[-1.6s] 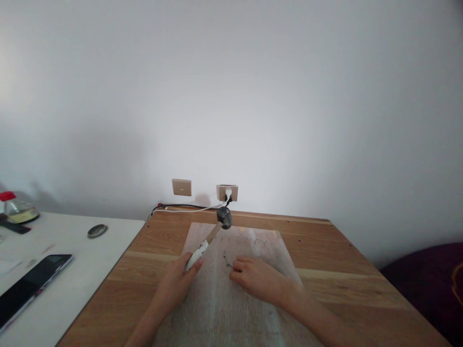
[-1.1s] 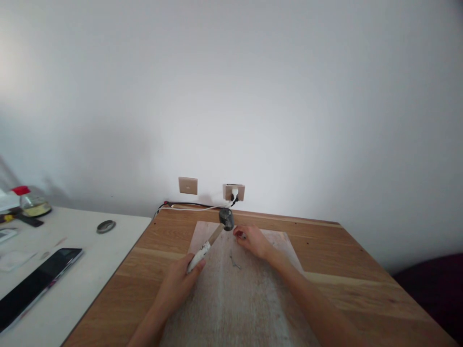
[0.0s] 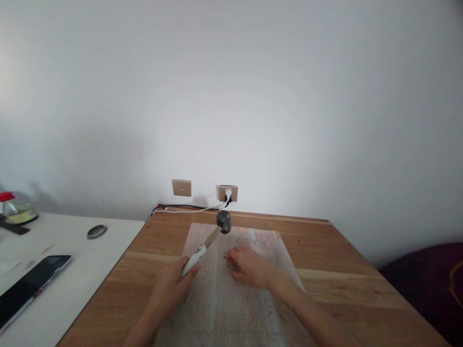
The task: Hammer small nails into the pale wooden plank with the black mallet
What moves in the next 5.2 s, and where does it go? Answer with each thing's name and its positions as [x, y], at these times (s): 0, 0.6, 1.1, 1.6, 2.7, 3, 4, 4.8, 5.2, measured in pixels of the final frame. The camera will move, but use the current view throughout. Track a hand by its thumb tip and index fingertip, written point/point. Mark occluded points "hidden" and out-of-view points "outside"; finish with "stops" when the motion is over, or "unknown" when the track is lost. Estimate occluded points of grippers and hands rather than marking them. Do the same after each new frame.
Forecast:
black mallet with white handle: [209, 241] [193, 240] [196, 242] [204, 246] [185, 244] [190, 244] [179, 243] [186, 246] [204, 256]
left hand: [199, 265]/[197, 273] [184, 263]/[185, 270] [187, 265]/[188, 272] [189, 271]/[189, 274] [176, 267]/[178, 276] [181, 268]/[183, 275] [172, 266]/[174, 275] [176, 270]/[176, 277] [186, 288]/[190, 286]
right hand: [237, 271]/[231, 267] [221, 238]/[219, 238] [226, 239]/[219, 238] [230, 233]/[228, 226] [219, 238]/[214, 239] [218, 239]/[213, 231] [204, 237]/[206, 234] [211, 238]/[213, 228] [253, 239]/[250, 231]

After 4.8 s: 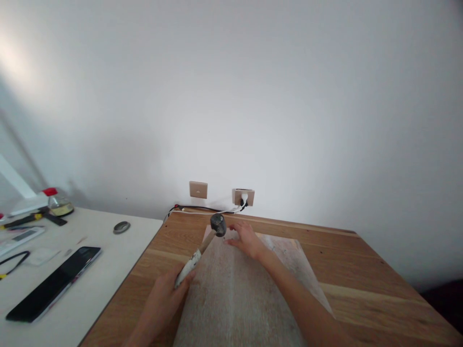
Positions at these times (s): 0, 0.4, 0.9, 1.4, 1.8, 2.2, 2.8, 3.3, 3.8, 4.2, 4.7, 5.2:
black mallet with white handle: [204, 247] [221, 258] [271, 297] [276, 303] stops
pale wooden plank: [250, 291] [250, 291] [250, 291] [275, 292] [354, 304] [330, 294] [262, 291] stops
left hand: [195, 270]/[194, 277] [204, 289]/[207, 288] [238, 322]/[242, 305] [243, 333]/[243, 298] outside/[329, 321] [296, 324]/[296, 303] [207, 285]/[209, 281] [231, 242]/[236, 244] [235, 227]/[230, 236] [241, 236]/[238, 240] [243, 243]/[239, 245] [239, 224]/[239, 233]
right hand: [227, 241]/[228, 230] [271, 245]/[268, 236] [336, 328]/[326, 309] [351, 346]/[347, 330] outside outside [353, 320]/[342, 312] [284, 240]/[284, 234] [271, 241]/[271, 236] [272, 240]/[273, 235] [268, 230]/[268, 225] [253, 239]/[254, 234]

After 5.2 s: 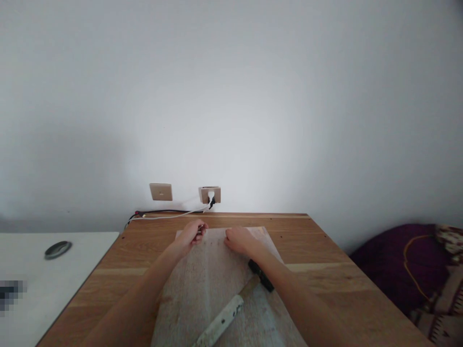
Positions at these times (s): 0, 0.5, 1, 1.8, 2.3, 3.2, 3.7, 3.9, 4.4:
black mallet with white handle: [241, 296] [241, 296] [241, 296] [241, 296] [241, 296] [241, 296] [225, 285] [183, 264] [180, 269]
pale wooden plank: [224, 287] [224, 287] [224, 287] [230, 293] [175, 290] [230, 297] stops
bunch of small nails: hidden hidden [222, 252] [224, 262] stops
left hand: [206, 224]/[207, 233] [225, 227]/[220, 234] [229, 237]/[231, 242] [181, 320]/[191, 308] [99, 327]/[112, 307] outside/[202, 327] [211, 326]/[212, 336] [177, 309]/[185, 316] [176, 310]/[175, 322]
right hand: [221, 237]/[223, 231] [240, 234]/[241, 228] [225, 240]/[217, 234] [293, 307]/[288, 292] [235, 318]/[232, 292] [306, 333]/[299, 317] [267, 279]/[258, 274] [245, 276]/[235, 277] [264, 249]/[256, 246]

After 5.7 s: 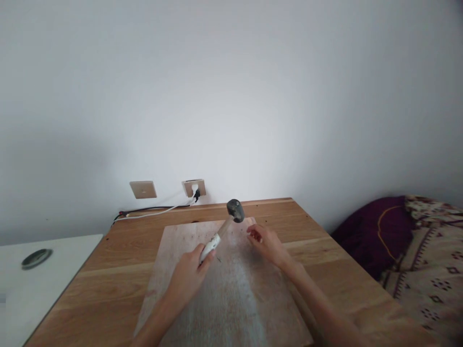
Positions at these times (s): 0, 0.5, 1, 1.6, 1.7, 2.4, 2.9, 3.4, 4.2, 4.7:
black mallet with white handle: [221, 232] [193, 237] [197, 237] [209, 243] [214, 244] [194, 237] [195, 238] [203, 241] [189, 241] [189, 240]
left hand: [212, 252]/[209, 261] [185, 258]/[182, 269] [187, 260]/[185, 272] [197, 264]/[196, 273] [202, 265]/[199, 273] [185, 259]/[182, 270] [186, 259]/[184, 270] [192, 263]/[189, 272] [179, 262]/[181, 269] [179, 262]/[181, 268]
right hand: [251, 237]/[246, 236] [213, 268]/[215, 274] [236, 228]/[232, 230] [232, 234]/[232, 229] [238, 232]/[236, 222] [219, 259]/[211, 259] [226, 234]/[223, 236] [226, 235]/[229, 227] [221, 233]/[217, 234] [218, 235]/[214, 237]

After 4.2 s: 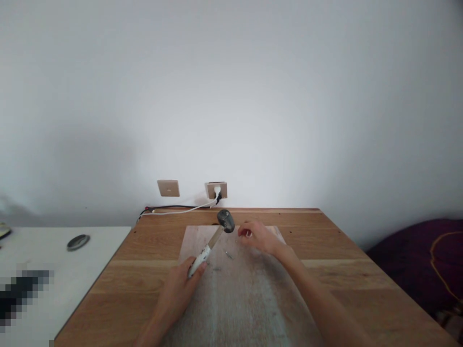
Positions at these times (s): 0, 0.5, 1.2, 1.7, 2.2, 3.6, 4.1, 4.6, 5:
black mallet with white handle: [212, 243] [212, 242] [221, 249] [207, 245] [200, 242] [193, 242] [189, 244] [190, 243] [203, 250]
left hand: [203, 263]/[203, 270] [203, 263]/[203, 269] [208, 272]/[205, 280] [196, 267]/[196, 271] [190, 265]/[192, 268] [181, 267]/[184, 272] [181, 267]/[183, 273] [181, 267]/[183, 274] [187, 274]/[189, 277]
right hand: [244, 238]/[239, 239] [240, 239]/[236, 241] [248, 237]/[245, 223] [238, 256]/[230, 256] [231, 238]/[224, 238] [228, 244]/[220, 245] [224, 240]/[218, 241] [223, 241]/[218, 238] [223, 243]/[221, 225]

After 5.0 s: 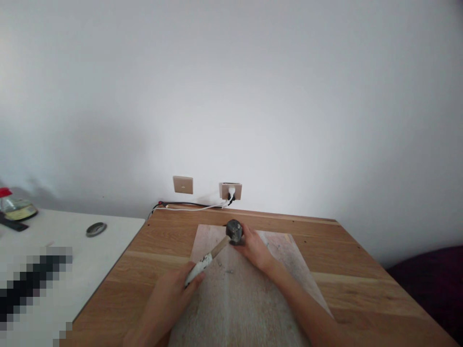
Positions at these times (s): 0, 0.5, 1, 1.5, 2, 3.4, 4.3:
black mallet with white handle: [216, 251] [199, 244] [197, 246] [193, 245] [200, 245] [191, 250] [197, 253]
left hand: [201, 273]/[202, 276] [189, 269]/[191, 268] [188, 269]/[191, 273] [186, 268]/[188, 273] [190, 270]/[193, 272] [179, 276]/[182, 273] [183, 278]/[187, 275]
right hand: [235, 245]/[234, 226] [234, 273]/[227, 272] [232, 240]/[222, 238] [228, 240]/[217, 237] [226, 241]/[222, 236] [219, 241]/[215, 241] [228, 243]/[229, 225]

